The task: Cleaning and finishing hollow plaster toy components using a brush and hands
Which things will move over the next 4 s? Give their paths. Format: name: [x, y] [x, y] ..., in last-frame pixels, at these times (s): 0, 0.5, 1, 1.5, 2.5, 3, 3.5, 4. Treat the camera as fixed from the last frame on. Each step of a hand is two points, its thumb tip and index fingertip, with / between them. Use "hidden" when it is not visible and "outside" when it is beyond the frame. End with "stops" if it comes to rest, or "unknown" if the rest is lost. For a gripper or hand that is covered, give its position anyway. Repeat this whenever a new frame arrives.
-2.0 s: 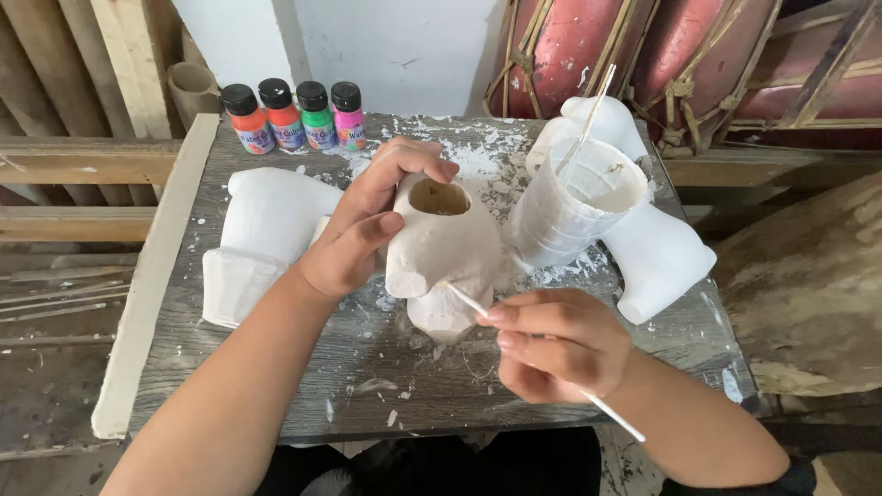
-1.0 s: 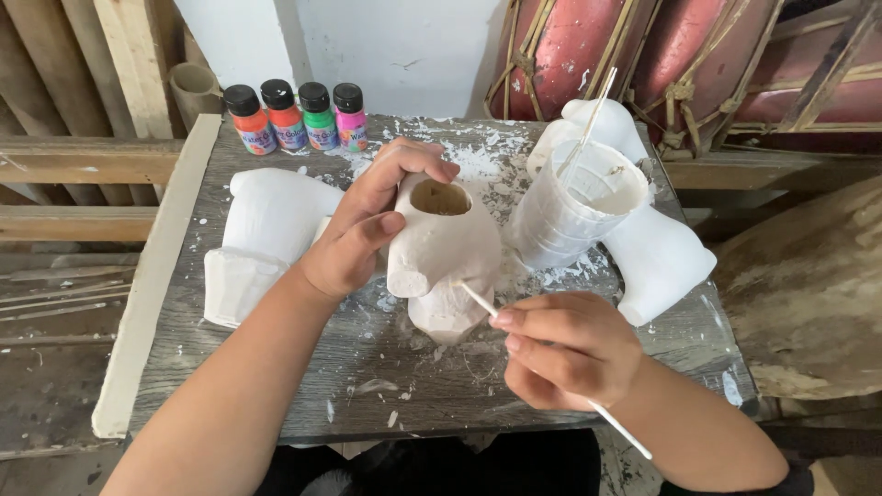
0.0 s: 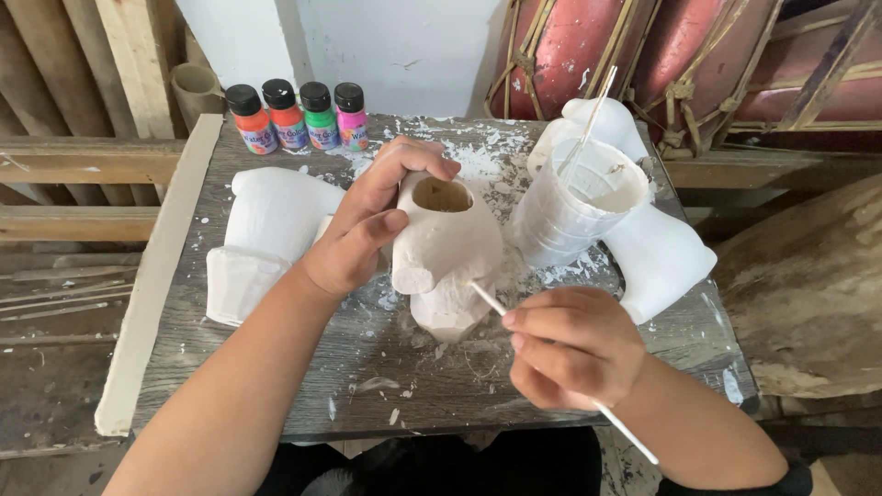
thin white paintbrush with blue label: [562, 372] [556, 344] [553, 368] [569, 364] [616, 145] hidden hidden hidden
white paint-coated plastic cup: [577, 205] [577, 205] [577, 205] [577, 205] [577, 205] [558, 212] stops
left hand: [401, 213]/[449, 182] [404, 214]/[448, 183] [403, 213]/[447, 183] [403, 213]/[447, 183] [399, 213]/[440, 197] stops
right hand: [519, 344]/[520, 344] [510, 334]/[514, 321] [504, 351]/[506, 352] [522, 344]/[513, 344] [604, 136]/[591, 157] [595, 201]/[561, 211] [600, 190]/[581, 200] [601, 197]/[581, 207]

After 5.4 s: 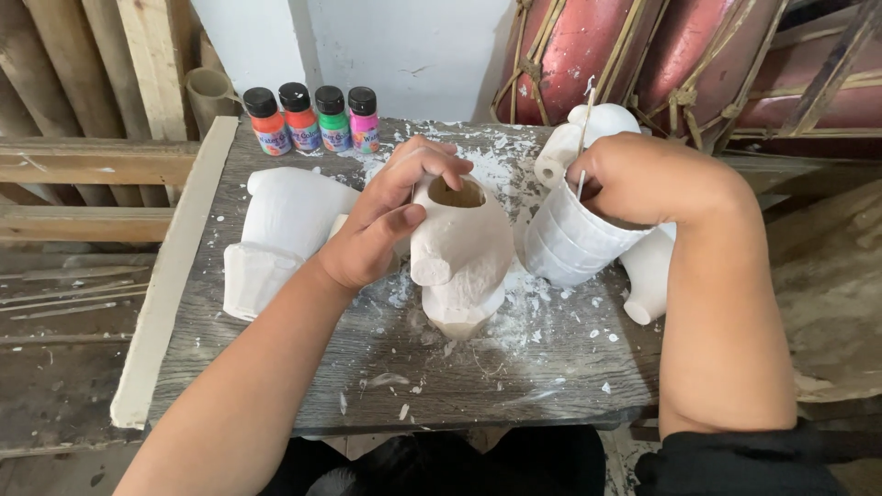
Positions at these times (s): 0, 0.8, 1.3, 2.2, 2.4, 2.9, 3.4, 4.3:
thin white paintbrush with blue label: [580, 186] [737, 104] [638, 192] [562, 338] [575, 336] [578, 359] [576, 355] [552, 359]
white paint-coated plastic cup: [579, 230] [601, 222] stops
right hand: [606, 210]/[581, 219] [759, 85]/[765, 59] [677, 175]/[675, 181] [554, 345]/[577, 342] [568, 321]/[588, 342] [524, 349]/[519, 336] [535, 331]/[515, 305] [514, 344]/[492, 323]

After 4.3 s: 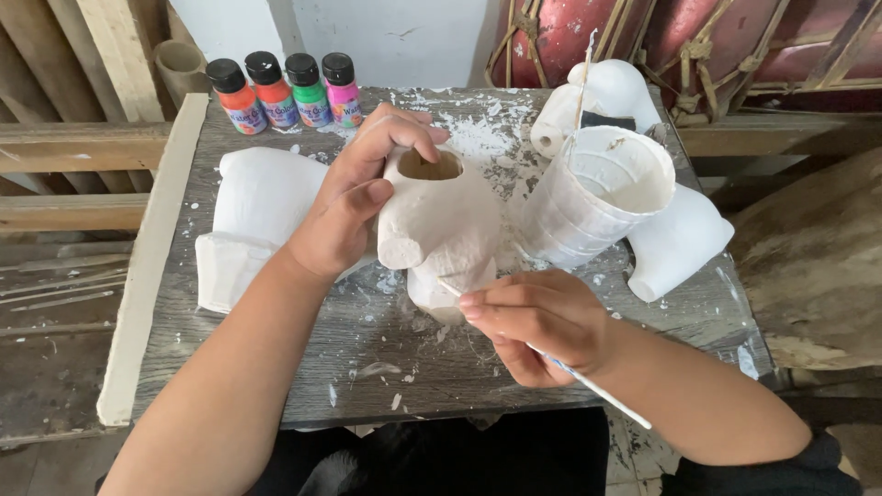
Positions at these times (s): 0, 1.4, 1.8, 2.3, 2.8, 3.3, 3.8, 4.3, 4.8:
thin white paintbrush with blue label: [543, 353] [553, 354] [570, 353] [553, 327] [557, 352] [551, 360] [548, 361] [751, 159] [608, 151]
white paint-coated plastic cup: [595, 197] [595, 197] [595, 197] [595, 197] [595, 197] [595, 197] [595, 197] [595, 197] [583, 215]
right hand: [501, 337]/[477, 315] [501, 334]/[482, 316] [500, 338]/[494, 311] [511, 302]/[490, 303] [504, 325]/[495, 324] [483, 349]/[481, 339] [483, 349]/[478, 335] [733, 94]/[764, 87] [612, 177]/[591, 190]

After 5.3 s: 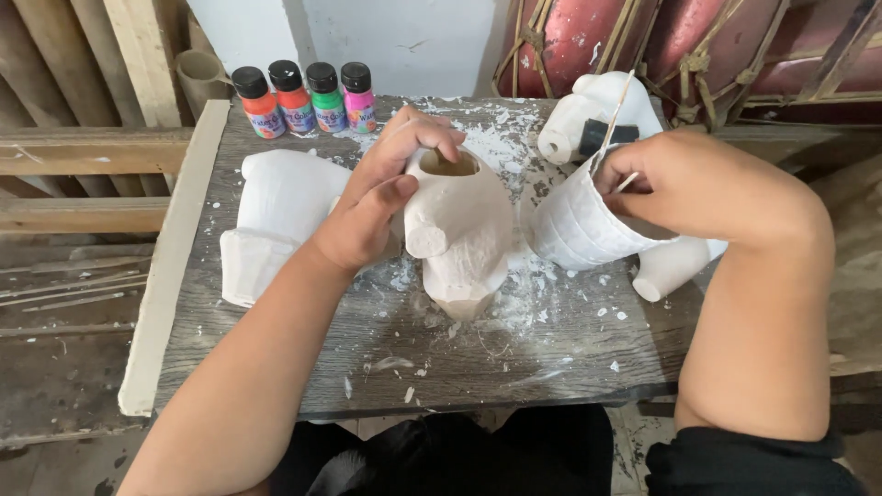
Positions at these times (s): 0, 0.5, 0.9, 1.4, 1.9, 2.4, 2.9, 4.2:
thin white paintbrush with blue label: [623, 185] [622, 172] [620, 170] [626, 169] [621, 175] [617, 173] [623, 170] [609, 171]
right hand: [635, 198]/[612, 212] [636, 187]/[600, 199] [633, 187]/[602, 206] [645, 183]/[596, 197] [637, 189]/[609, 202] [629, 188]/[596, 202] [637, 185]/[604, 201] [614, 180]/[602, 187]

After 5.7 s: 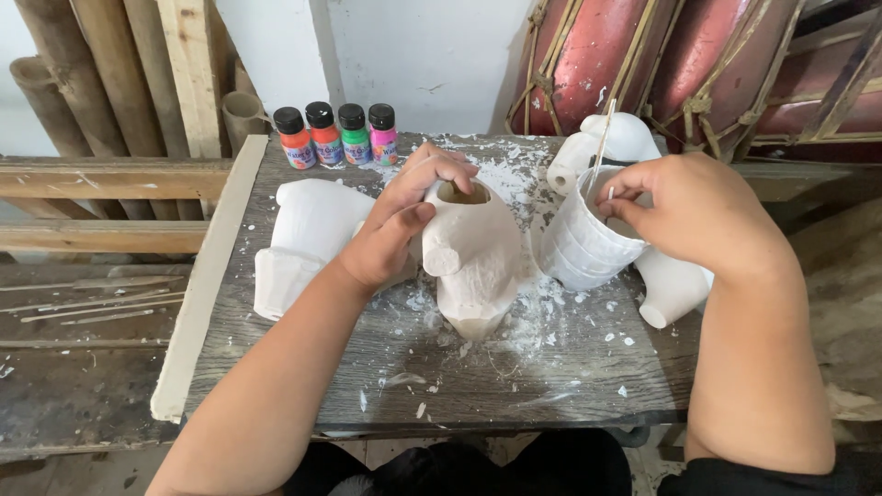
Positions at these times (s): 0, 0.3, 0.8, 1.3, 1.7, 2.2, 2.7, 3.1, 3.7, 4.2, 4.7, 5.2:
thin white paintbrush with blue label: [611, 197] [610, 197] [608, 199] [610, 193] [608, 192] [610, 200] [628, 174] [725, 151] [617, 325] [605, 348] [580, 346] [591, 353]
right hand: [629, 200]/[600, 212] [626, 204]/[611, 218] [625, 202]/[612, 222] [629, 199]/[610, 215] [621, 200]/[602, 209] [625, 205]/[614, 222] [636, 174]/[625, 177] [837, 93]/[816, 91] [630, 317]/[668, 288] [602, 373]/[562, 333] [524, 346]/[534, 340] [538, 350]/[540, 348]

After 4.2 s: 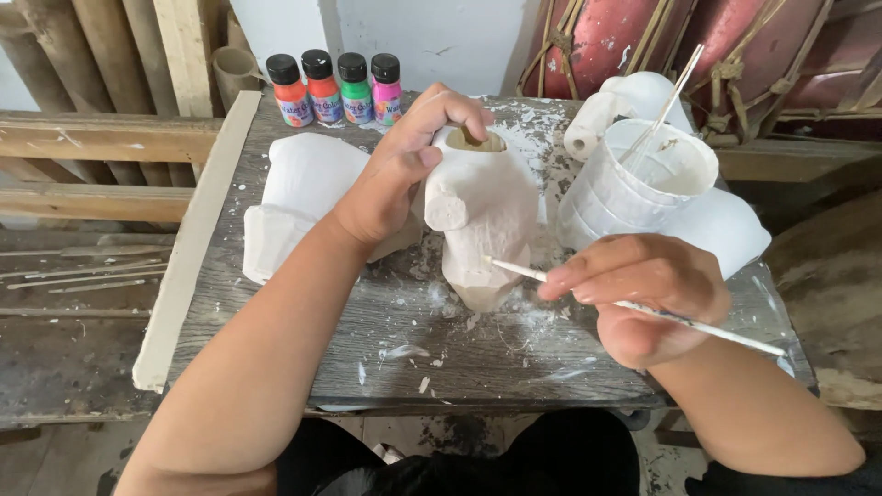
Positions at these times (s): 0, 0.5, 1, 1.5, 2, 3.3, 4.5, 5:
hollow white plaster torso: [482, 209] [483, 209] [482, 210] [484, 210] [476, 213] [458, 224] stops
thin white paintbrush with blue label: [635, 307] [602, 309] [616, 316] [623, 318] [664, 318] [614, 244] [651, 323] [654, 342]
left hand: [439, 152]/[481, 145] [435, 153]/[482, 144] [433, 156]/[481, 143] [436, 159]/[482, 144] [421, 145]/[473, 141] [420, 145]/[469, 137] [428, 154]/[481, 146] [429, 154]/[482, 146]
right hand: [634, 334]/[584, 293] [540, 306]/[549, 303] [556, 311]/[555, 311] [565, 319]/[564, 310] [682, 345]/[627, 292] [579, 253]/[581, 236] [578, 298]/[572, 284] [579, 310]/[577, 293]

